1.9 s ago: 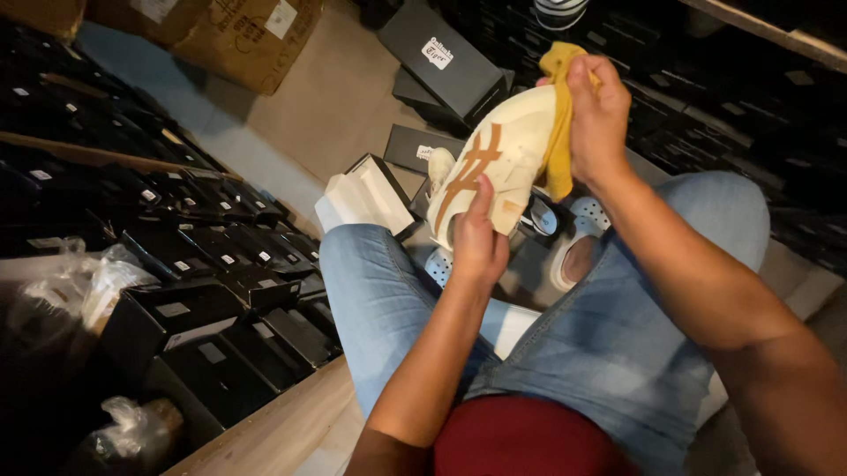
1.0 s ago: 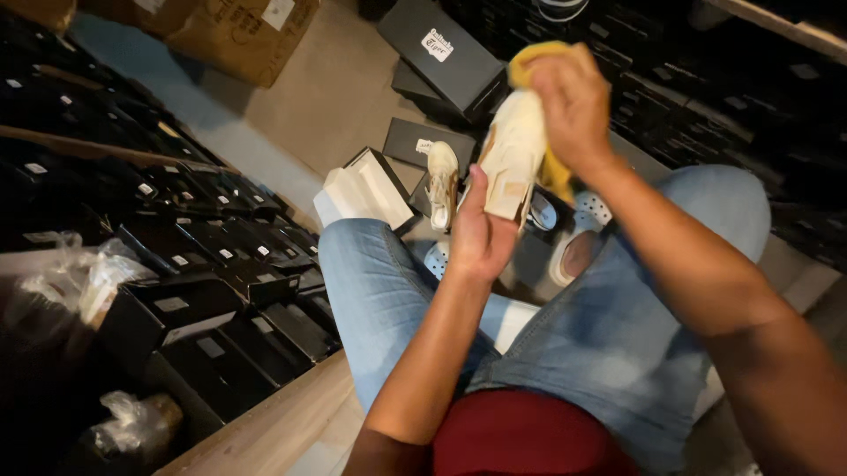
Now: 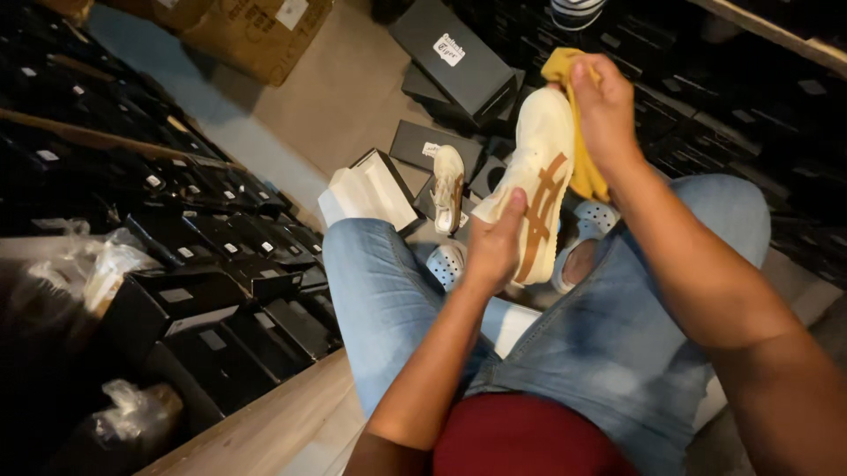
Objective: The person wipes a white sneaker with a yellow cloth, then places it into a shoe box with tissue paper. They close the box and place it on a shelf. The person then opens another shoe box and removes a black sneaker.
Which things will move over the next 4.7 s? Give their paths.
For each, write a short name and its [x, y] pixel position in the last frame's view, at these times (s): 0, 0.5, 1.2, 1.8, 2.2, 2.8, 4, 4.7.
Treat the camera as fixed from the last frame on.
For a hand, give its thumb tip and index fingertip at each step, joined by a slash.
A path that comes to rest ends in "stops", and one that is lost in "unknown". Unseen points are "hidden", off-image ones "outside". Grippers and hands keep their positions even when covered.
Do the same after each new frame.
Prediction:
white sneaker with tan stripes: [536, 182] [541, 196] [486, 178] [471, 174] [418, 191] [352, 179] [345, 159] [415, 150]
yellow cloth: [577, 126] [580, 130] [565, 134] [503, 104] [462, 168] [457, 257] [497, 247] [467, 231]
left hand: [521, 201]/[534, 201] [525, 203]/[537, 199] [447, 182]/[487, 167] [455, 187]/[460, 172] [405, 201]/[411, 188] [350, 211]/[370, 194] [300, 200]/[338, 160] [444, 202]/[454, 196]
right hand: [574, 63]/[567, 68] [569, 80]/[562, 82] [574, 84]/[562, 83] [507, 132]/[487, 102] [476, 209]/[451, 181] [460, 255]/[444, 222] [516, 225]/[508, 181] [481, 240]/[455, 215]

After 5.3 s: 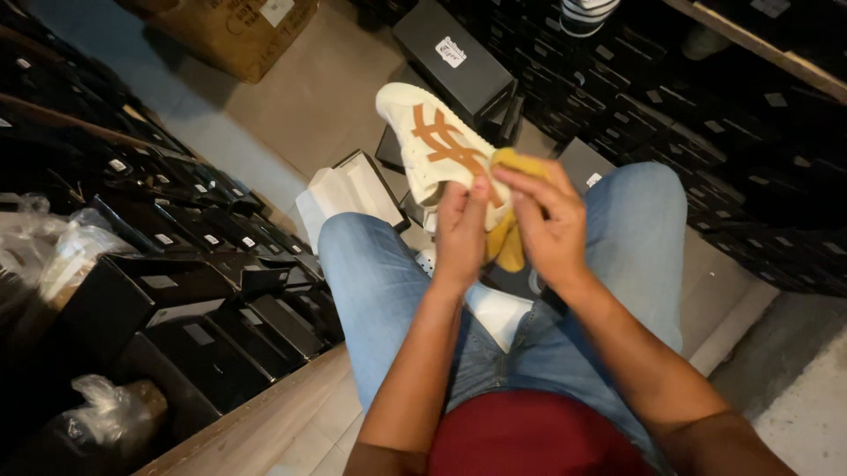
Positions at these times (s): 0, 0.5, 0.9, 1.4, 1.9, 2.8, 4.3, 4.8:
white sneaker with tan stripes: [439, 148] [478, 172] [468, 167] [485, 176] [477, 170] [445, 161] [454, 219] [447, 224]
yellow cloth: [508, 205] [520, 178] [515, 171] [542, 188] [525, 207] [483, 189] [498, 222] [517, 242]
left hand: [480, 179]/[488, 195] [504, 183]/[500, 161] [479, 179]/[482, 157] [432, 151]/[462, 135] [494, 188]/[493, 196] [446, 176]/[446, 159] [414, 166]/[443, 172] [403, 168]/[442, 174]
right hand: [516, 197]/[499, 174] [509, 196]/[504, 169] [497, 204]/[492, 177] [568, 162]/[540, 117] [517, 180]/[505, 145] [485, 208]/[463, 172] [509, 247]/[480, 234] [537, 234]/[504, 218]

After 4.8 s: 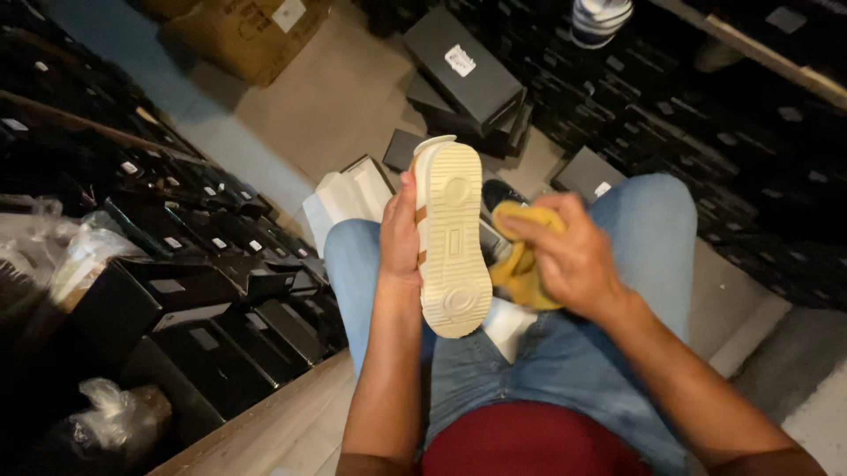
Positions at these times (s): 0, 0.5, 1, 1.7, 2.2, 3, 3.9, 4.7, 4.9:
white sneaker with tan stripes: [451, 235] [434, 211] [408, 201] [384, 210] [462, 190] [478, 225] [465, 213] [439, 209] [436, 221]
yellow cloth: [521, 254] [527, 210] [485, 267] [486, 271] [535, 256] [517, 277] [499, 240] [527, 157] [506, 100]
left hand: [408, 178]/[447, 184] [374, 178]/[409, 166] [348, 178]/[360, 165] [340, 184]/[356, 169] [400, 172]/[423, 165] [452, 216]/[470, 224] [444, 203]/[454, 207] [408, 217]/[437, 205] [412, 215]/[425, 190]
right hand: [542, 246]/[508, 230] [538, 228]/[508, 218] [489, 288]/[460, 280] [493, 286]/[465, 285] [508, 257]/[530, 208] [503, 280]/[489, 253] [487, 265]/[483, 239] [520, 128]/[529, 96] [497, 71]/[513, 43]

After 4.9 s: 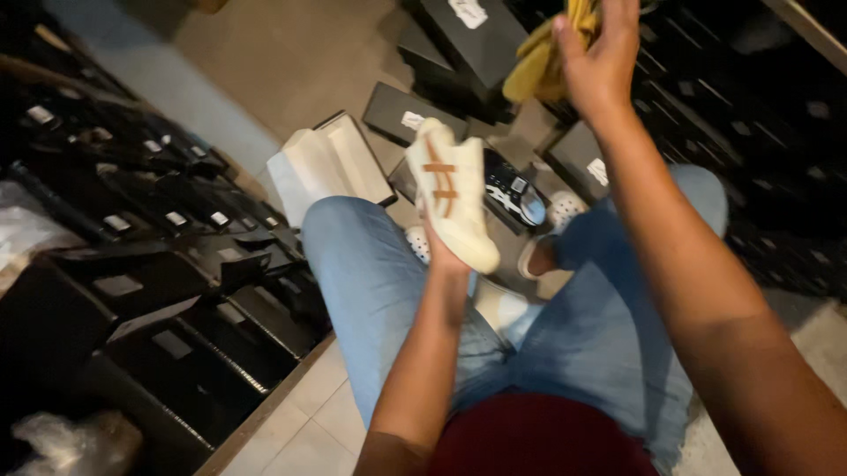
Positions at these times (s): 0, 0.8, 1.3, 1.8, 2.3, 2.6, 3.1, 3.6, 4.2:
white sneaker with tan stripes: [450, 193] [476, 198] [538, 224] [543, 188] [533, 176] [530, 168] [539, 141] [558, 116] [581, 120]
yellow cloth: [549, 56] [504, 33] stops
white sneaker with tan stripes: [433, 156] [433, 156] [433, 156] [433, 156] [430, 152] [434, 152] outside outside outside
left hand: [423, 185]/[438, 156] [455, 189]/[484, 186] [536, 227]/[548, 204] [485, 159]/[508, 164] [444, 190]/[419, 181] [450, 189]/[419, 182] [446, 40]/[401, 22] [443, 33]/[439, 38] [398, 177]/[396, 171]
right hand: [557, 18]/outside [518, 79]/[512, 36] [584, 192]/[560, 141] [581, 145]/[583, 119] [562, 157]/[578, 146] [572, 149]/[571, 149] [581, 138]/[581, 129] [599, 128]/[595, 118] [604, 142]/[590, 139]

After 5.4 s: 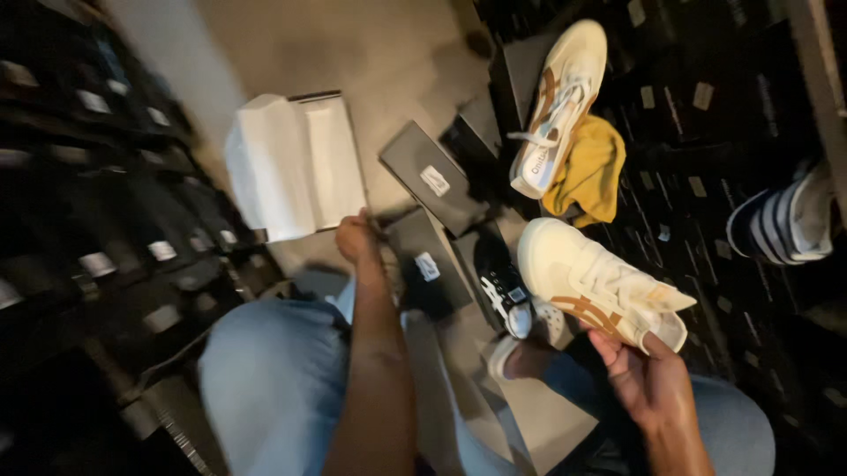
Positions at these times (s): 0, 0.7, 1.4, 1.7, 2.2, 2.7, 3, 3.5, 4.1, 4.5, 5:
white sneaker with tan stripes: [600, 287] [670, 280] outside outside [728, 445] [710, 458] [704, 465] [699, 468] outside outside outside
open black shoe box with white tissue paper: [299, 165] [261, 39] outside outside outside outside outside outside outside outside outside
left hand: [364, 207]/[367, 223] [340, 210]/[335, 254] outside outside outside outside outside outside unknown
right hand: [637, 335]/[623, 308] [706, 347]/[688, 316] outside outside outside/[676, 446] outside/[662, 451] outside/[644, 454] outside outside outside outside

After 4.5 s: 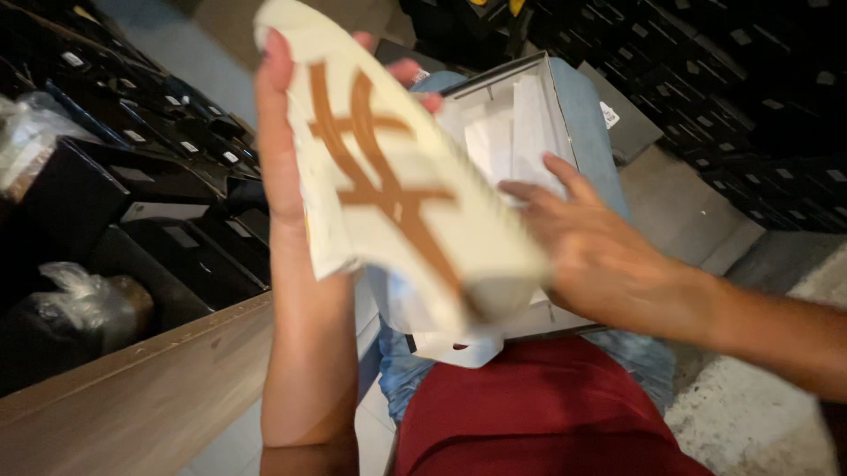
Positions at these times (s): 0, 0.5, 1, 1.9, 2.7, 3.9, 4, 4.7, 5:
white sneaker with tan stripes: [390, 172] [483, 221] [524, 203] [542, 194] [509, 182] [490, 237] [474, 200] [459, 230] [459, 230]
open black shoe box with white tissue paper: [503, 185] [486, 209] [470, 197] [496, 191] [452, 191] [444, 191] [445, 191] [431, 216] [420, 210]
left hand: [272, 46]/[370, 58] [441, 97]/[482, 121] [518, 102]/[506, 113] [584, 119]/[518, 100] [522, 98]/[473, 87] [512, 164]/[520, 166] [558, 196]/[528, 190] [517, 289]/[505, 215] [479, 255]/[495, 224]
right hand: [530, 268]/[471, 259] [575, 249]/[568, 245] [595, 240]/[590, 233] [569, 268]/[612, 240] [558, 229]/[559, 212] [545, 235]/[531, 213] [546, 237]/[539, 224] [545, 255]/[523, 220] [542, 251]/[519, 222]

